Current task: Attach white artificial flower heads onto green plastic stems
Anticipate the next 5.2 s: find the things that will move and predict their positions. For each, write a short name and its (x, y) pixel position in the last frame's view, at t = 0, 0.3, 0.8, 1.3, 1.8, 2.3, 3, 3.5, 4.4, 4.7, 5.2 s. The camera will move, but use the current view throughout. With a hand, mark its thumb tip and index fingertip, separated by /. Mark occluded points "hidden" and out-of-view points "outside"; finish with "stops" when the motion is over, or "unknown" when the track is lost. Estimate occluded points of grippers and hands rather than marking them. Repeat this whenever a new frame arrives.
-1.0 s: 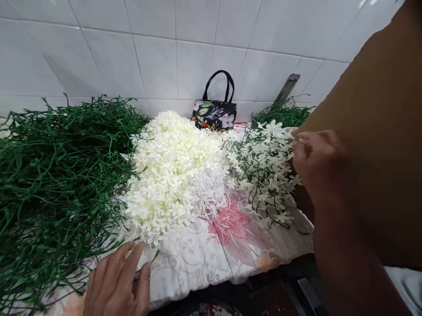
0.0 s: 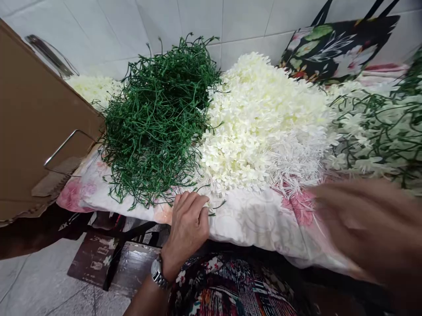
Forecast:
forked green plastic stem: (216, 207) (212, 208) (220, 214) (230, 221) (225, 223) (229, 223) (243, 220) (239, 218) (225, 204) (220, 202) (213, 199)
white plastic stamen: hidden hidden hidden hidden hidden hidden hidden hidden (306, 205) (303, 201) (297, 202)
left hand: (202, 205)/(210, 206) (202, 198)/(209, 197) (212, 192)/(221, 192) (218, 200)/(231, 199) (209, 204)/(207, 201) (191, 198)/(191, 194) (231, 222)/(252, 224) (233, 219)/(254, 215) (232, 205)/(236, 206) (226, 198)/(233, 193) (228, 193)/(232, 198)
right hand: (282, 207)/(277, 201) (226, 206)/(222, 211) (221, 209)/(218, 214) (248, 218)/(242, 228) (251, 221)/(243, 230) (264, 227)/(250, 234) (265, 226)/(251, 224) (287, 233)/(274, 226) (317, 208)/(314, 214) (311, 204)/(308, 207) (306, 200)/(300, 200)

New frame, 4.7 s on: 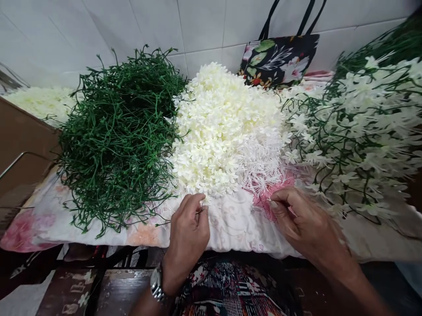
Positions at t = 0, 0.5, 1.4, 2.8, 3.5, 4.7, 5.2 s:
forked green plastic stem: (198, 212) (191, 210) (192, 220) (212, 222) (233, 229) (188, 236) (227, 224)
white flower head: hidden (205, 207) (217, 222) (238, 218) (239, 227) (231, 224) (233, 224)
white plastic stamen: (267, 201) (263, 202) (224, 224) (245, 218) hidden hidden hidden
left hand: (200, 208)/(207, 202) (200, 204)/(204, 209) (217, 218)/(212, 218) (217, 220)/(225, 224) (226, 230)/(242, 238) (223, 227)/(225, 243) (224, 224)/(233, 232)
right hand: (274, 202)/(271, 206) (270, 199)/(265, 200) (229, 228)/(226, 231) (244, 218)/(243, 225) (248, 226)/(242, 234) (239, 223)/(237, 233) (237, 223)/(237, 228)

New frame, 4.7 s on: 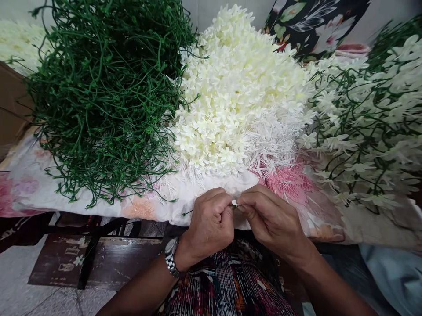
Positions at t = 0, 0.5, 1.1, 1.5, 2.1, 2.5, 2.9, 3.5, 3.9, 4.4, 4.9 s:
forked green plastic stem: (188, 212) (230, 203) (188, 211) (187, 211) (230, 202) (229, 202) (226, 200) (227, 201) (227, 201) (225, 200) (239, 199)
white flower head: (235, 203) (238, 203) (240, 203) (234, 200) (241, 202) (237, 203) (231, 199) (236, 201) (234, 203) (230, 200) (270, 202)
left hand: (225, 206)/(227, 221) (228, 203)/(237, 211) (230, 203)/(235, 216) (228, 199)/(231, 213) (231, 202)/(234, 214) (230, 202)/(236, 213) (225, 198)/(231, 212) (230, 201)/(232, 209) (229, 200)/(232, 209) (227, 198)/(232, 211) (199, 232)/(217, 215)
right hand: (244, 203)/(241, 213) (243, 203)/(242, 207) (244, 203)/(245, 210) (239, 198)/(238, 207) (254, 208)/(249, 201) (243, 202)/(240, 208) (239, 199)/(234, 203) (246, 205)/(240, 202) (242, 201)/(238, 207) (239, 199)/(234, 204) (268, 198)/(267, 202)

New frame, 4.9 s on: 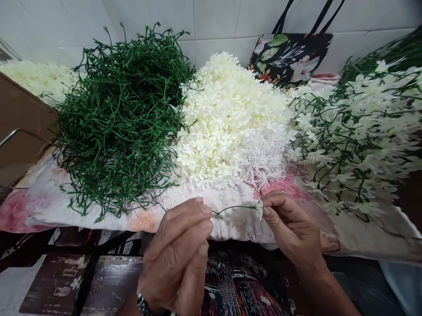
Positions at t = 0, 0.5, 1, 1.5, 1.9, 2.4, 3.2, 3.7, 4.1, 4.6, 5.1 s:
forked green plastic stem: (234, 207) (239, 205) (218, 199) (221, 195) (225, 215) (231, 226) (237, 221) (235, 220) (237, 223) (242, 223) (237, 224)
white flower head: (260, 209) (261, 208) (256, 219) (250, 231) (246, 242) (256, 258) (259, 247) (255, 247) (260, 249) (267, 244) (259, 253)
white flower head: hidden hidden hidden hidden (223, 187) (228, 200) (234, 203) (235, 203) (235, 200) (245, 199) (244, 206)
white plastic stamen: hidden hidden hidden hidden hidden (242, 196) (238, 204) (238, 204) (239, 202) hidden hidden
left hand: (200, 236)/(213, 217) (219, 219)/(238, 215) (213, 179)/(221, 179) (221, 170)/(228, 174) (230, 186)/(223, 186) (237, 197)/(229, 197) (237, 200)/(232, 200) (235, 203)/(236, 203) (237, 200)/(231, 204) (235, 201)/(234, 202) (235, 202)/(234, 206)
right hand: (262, 206)/(261, 211) (263, 206)/(262, 211) (258, 179)/(252, 184) (256, 178)/(253, 185) (257, 185)/(254, 192) (251, 200)/(245, 204) (248, 206)/(238, 211) (246, 205)/(237, 212) (238, 207)/(234, 199) (250, 201)/(251, 206) (250, 206)/(252, 212)

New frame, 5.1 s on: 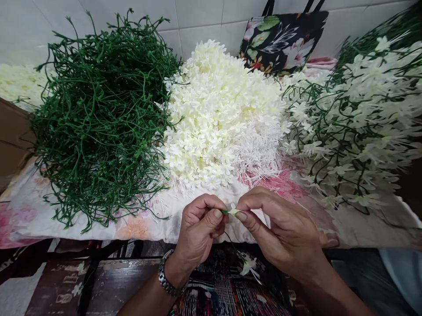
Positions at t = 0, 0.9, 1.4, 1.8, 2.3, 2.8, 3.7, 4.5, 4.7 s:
white flower head: (249, 265) (247, 248) (244, 244) (245, 245) (249, 247) (248, 245) hidden hidden hidden
white flower head: (233, 212) (232, 213) (233, 212) (231, 210) (233, 209) (231, 207) (228, 208) (225, 204) (224, 204)
left hand: (223, 208)/(224, 211) (226, 211)/(230, 216) (228, 210)/(235, 222) (227, 209)/(234, 222) (226, 207)/(228, 216) (225, 208)/(227, 214) (223, 206)/(228, 214) (220, 203)/(224, 211) (220, 204)/(225, 212)
right hand: (240, 211)/(241, 218) (238, 213)/(234, 217) (236, 211)/(236, 218) (233, 210)/(234, 217) (235, 212)/(235, 211) (240, 211)/(237, 210) (233, 209)/(230, 212) (231, 207)/(224, 208) (232, 209)/(223, 209)

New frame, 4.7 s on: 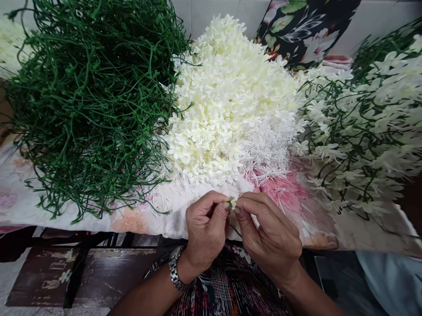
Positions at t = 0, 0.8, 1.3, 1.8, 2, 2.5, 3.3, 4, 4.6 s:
forked green plastic stem: (233, 226) (236, 233) (242, 243) (241, 241) (241, 240) (240, 238) (238, 238) (249, 223) outside
white flower head: hidden (259, 255) (265, 267) (261, 263) (260, 260) (260, 257) (258, 256) (259, 262) hidden
white flower head: (233, 203) (236, 204) (239, 218) (238, 218) (240, 220) (243, 218) (243, 221) (264, 216) outside
left hand: (227, 202)/(233, 210) (233, 202)/(229, 210) (241, 219)/(234, 217) (240, 217)/(234, 218) (238, 218)/(237, 223) (237, 215)/(237, 222) (238, 216)/(239, 227) (243, 223)/(249, 212) (213, 202)/(224, 201)
right hand: (242, 208)/(233, 209) (249, 211)/(244, 205) (250, 221)/(241, 218) (248, 220)/(241, 218) (250, 220)/(243, 223) (249, 217)/(244, 218) (247, 216)/(245, 223) (267, 215)/(265, 220) outside

